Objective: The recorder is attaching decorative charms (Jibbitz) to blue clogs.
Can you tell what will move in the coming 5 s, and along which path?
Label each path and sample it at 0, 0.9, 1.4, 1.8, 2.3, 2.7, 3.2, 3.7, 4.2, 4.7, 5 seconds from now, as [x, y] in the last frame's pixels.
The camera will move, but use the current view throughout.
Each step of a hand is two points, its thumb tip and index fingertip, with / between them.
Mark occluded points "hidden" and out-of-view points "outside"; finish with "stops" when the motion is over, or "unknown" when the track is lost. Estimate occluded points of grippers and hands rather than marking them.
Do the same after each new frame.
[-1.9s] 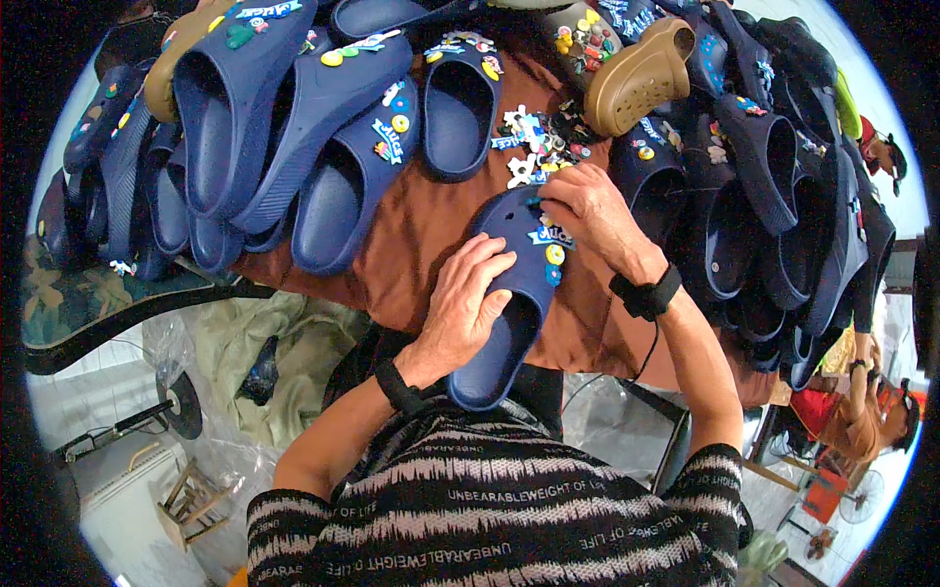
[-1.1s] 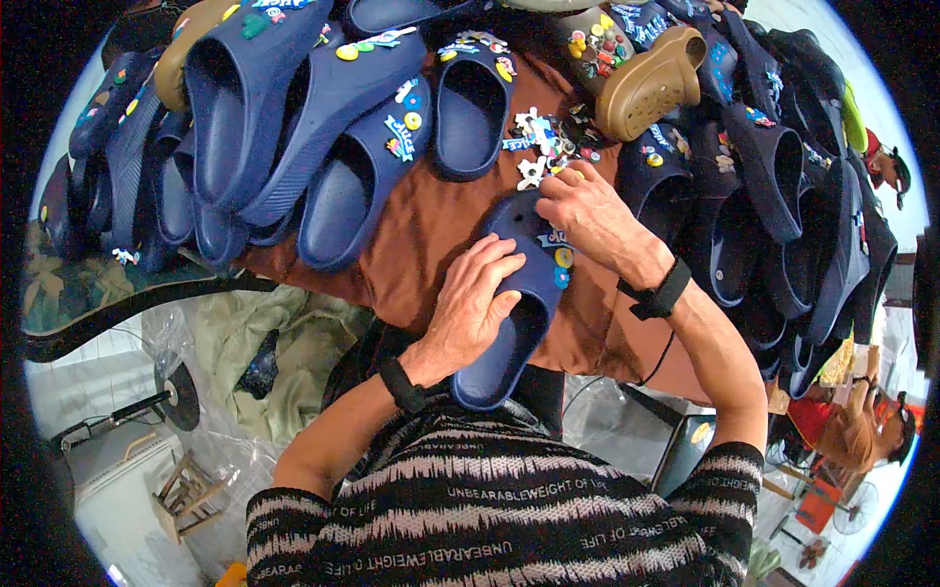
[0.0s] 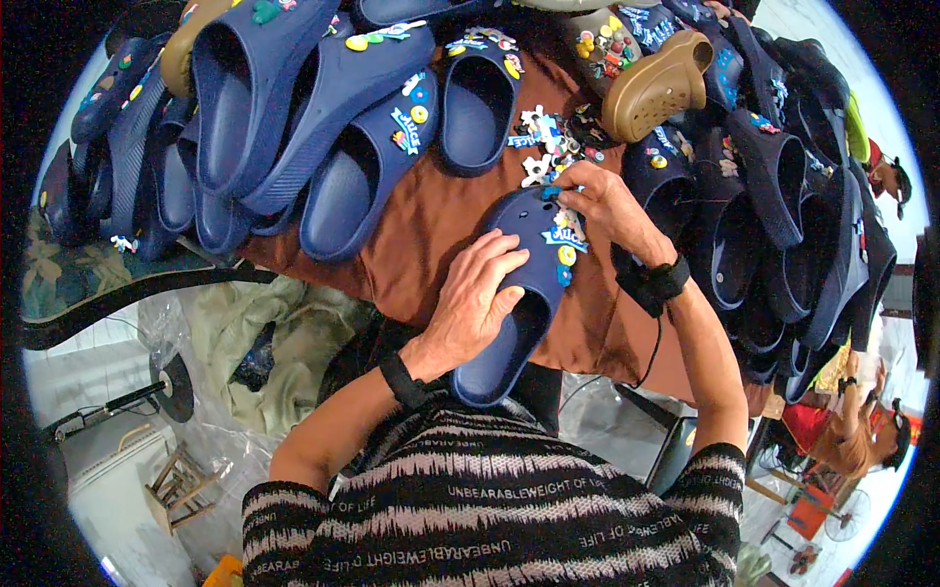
blue flower charm: [549, 192] hidden hidden hidden [547, 212] stops
right hand: [560, 198]/[556, 189] [543, 211]/[555, 208] [538, 213]/[553, 208] [545, 224]/[552, 220] [554, 222]/[549, 206] [549, 211]/[550, 206] [549, 217]/[555, 208] [552, 224]/[558, 216] [539, 234]/[551, 222] [604, 181]/[597, 176] [589, 176]/[585, 166]

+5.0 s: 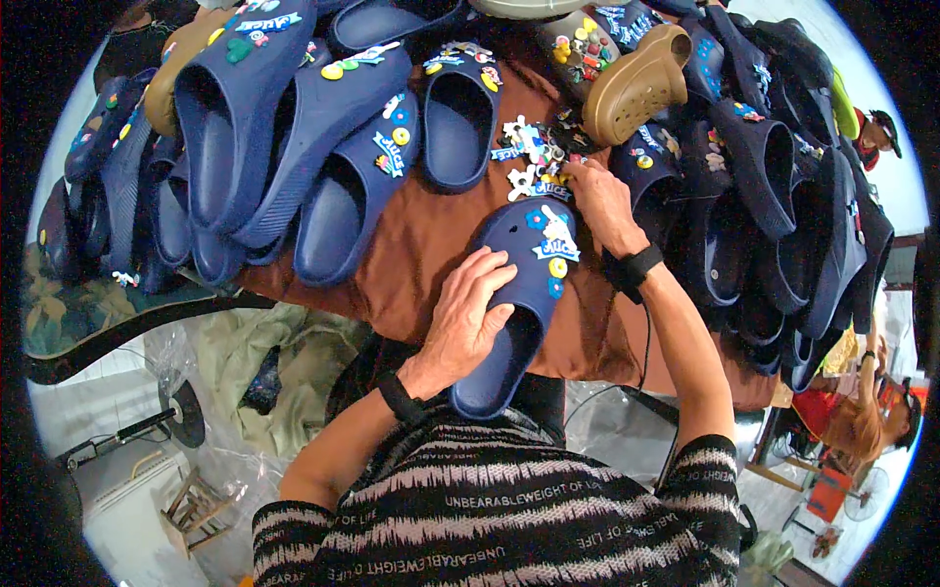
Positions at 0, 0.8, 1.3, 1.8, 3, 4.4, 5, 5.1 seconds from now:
round yellow clock charm: hidden [568, 179] [518, 224] stops
small white figure charm: hidden hidden hidden hidden hidden [548, 164] [539, 185] [529, 197]
right hand: [576, 181]/[572, 171] [569, 187]/[574, 174] [532, 227]/[527, 216] [529, 235]/[525, 231] [548, 183]/[555, 179] [550, 161]/[554, 168] [542, 179]/[541, 185] [530, 201]/[532, 203]

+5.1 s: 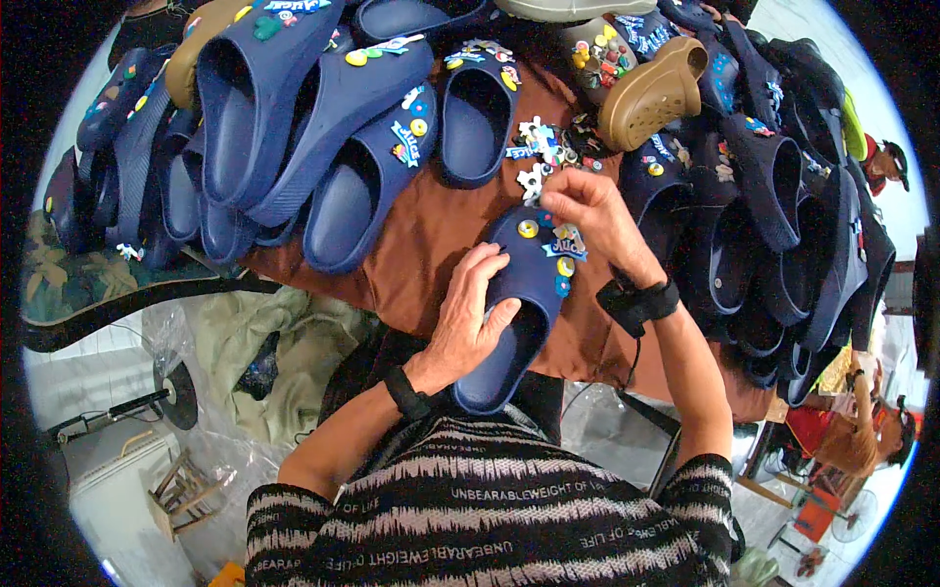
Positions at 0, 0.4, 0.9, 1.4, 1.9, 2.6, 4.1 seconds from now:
small white figure charm: [540, 197] [503, 241] [498, 252] hidden hidden hidden [504, 245]
left hand: [517, 303]/[502, 255] [516, 302]/[485, 241] [518, 303]/[487, 242] [518, 303]/[486, 242] [517, 303]/[484, 240] [515, 302]/[489, 242] [514, 303]/[500, 253]
right hand: [542, 200]/[543, 203] [518, 244]/[517, 237] [513, 254]/[509, 248] [505, 255]/[504, 245] [493, 259]/[499, 246] [505, 243]/[500, 234] [561, 164]/[559, 173]

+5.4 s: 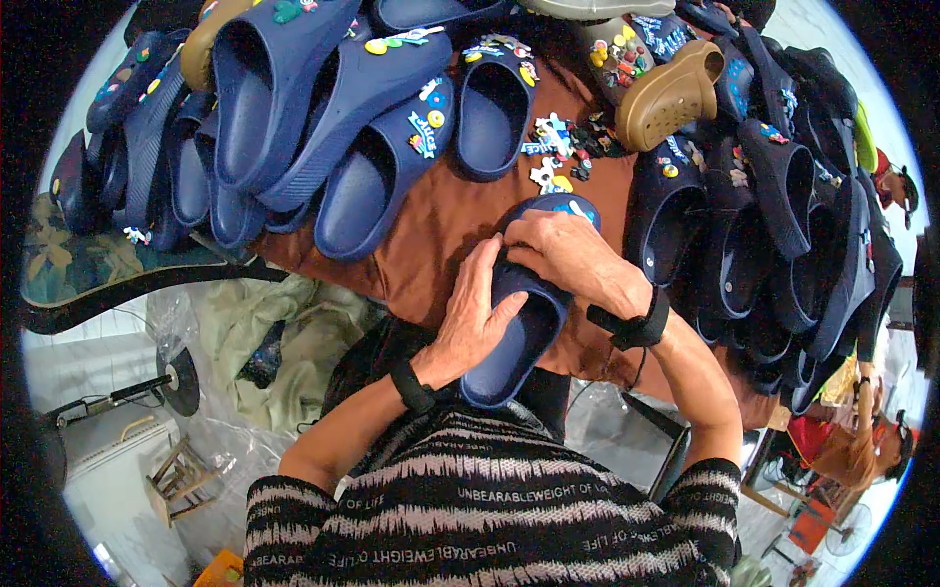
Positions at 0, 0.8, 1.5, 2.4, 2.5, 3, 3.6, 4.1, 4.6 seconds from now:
small dark gray charm: hidden hidden hidden hidden hidden hidden [583, 158] [560, 183] [510, 260]
left hand: [522, 296]/[492, 237] [522, 295]/[498, 237] [521, 294]/[494, 235] [519, 287]/[514, 244] [505, 268]/[509, 246] [516, 256]/[508, 247] [511, 240]/[506, 245] [488, 274]/[490, 243] [518, 303]/[495, 250]
right hand: [515, 253]/[516, 245] [519, 262]/[521, 251] [518, 270]/[524, 259] [609, 207]/[599, 197] [600, 203]/[589, 191] [578, 170]/[587, 162] [580, 164]/[589, 164] [561, 191]/[563, 189] [514, 257]/[516, 251]

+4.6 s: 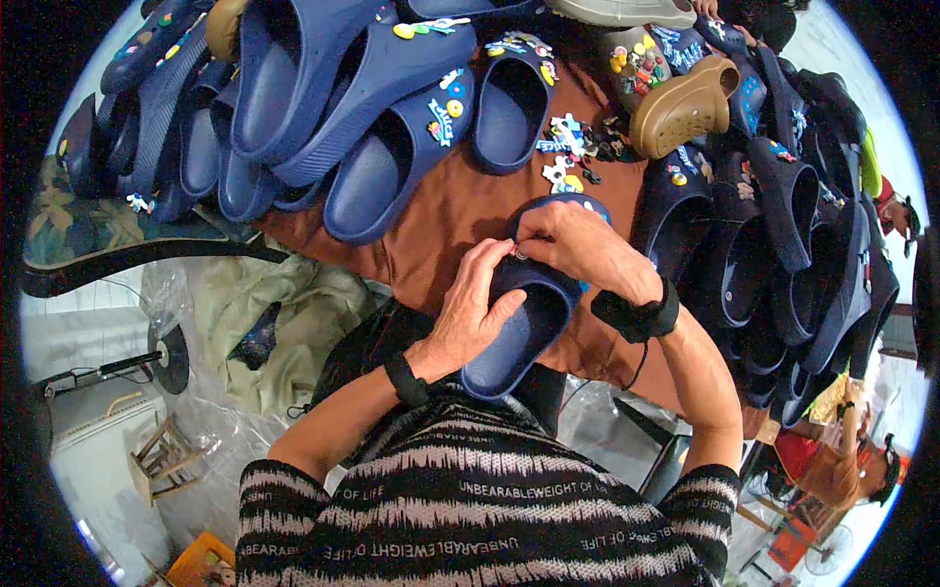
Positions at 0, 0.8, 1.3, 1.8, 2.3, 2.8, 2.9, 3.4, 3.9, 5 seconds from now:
navy clog with Alice and rabbit charms: [533, 298] [534, 299] [535, 303] [538, 301] [543, 300] [546, 300] [546, 299] [545, 294] [528, 193] outside
left hand: [523, 296]/[504, 242] [517, 292]/[510, 256] [513, 294]/[504, 254] [511, 295]/[500, 257] [517, 297]/[512, 257] [510, 297]/[516, 253] [511, 299]/[507, 244] [507, 294]/[514, 246] [465, 180]/[470, 133] outside
right hand: [522, 250]/[525, 245] [532, 283]/[526, 271] [524, 273]/[521, 261] [521, 283]/[515, 269] [535, 278]/[528, 267] [546, 288]/[553, 256] [579, 272]/[580, 250] [603, 280]/[597, 261] [602, 282]/[601, 270] [704, 116]/[726, 108]

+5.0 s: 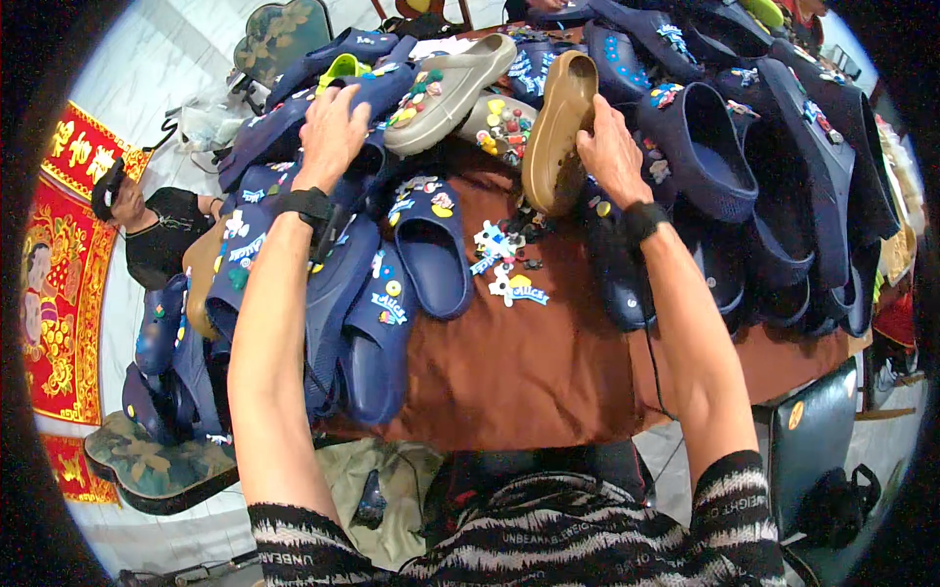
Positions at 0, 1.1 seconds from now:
navy clog with Alice and rabbit charms: [364, 100] [348, 132]
tan clog without charms: [558, 132] [524, 394]
left hand: [365, 108]/[357, 88] [482, 435]/[474, 388]
right hand: [586, 129]/[599, 103] [544, 426]/[525, 422]

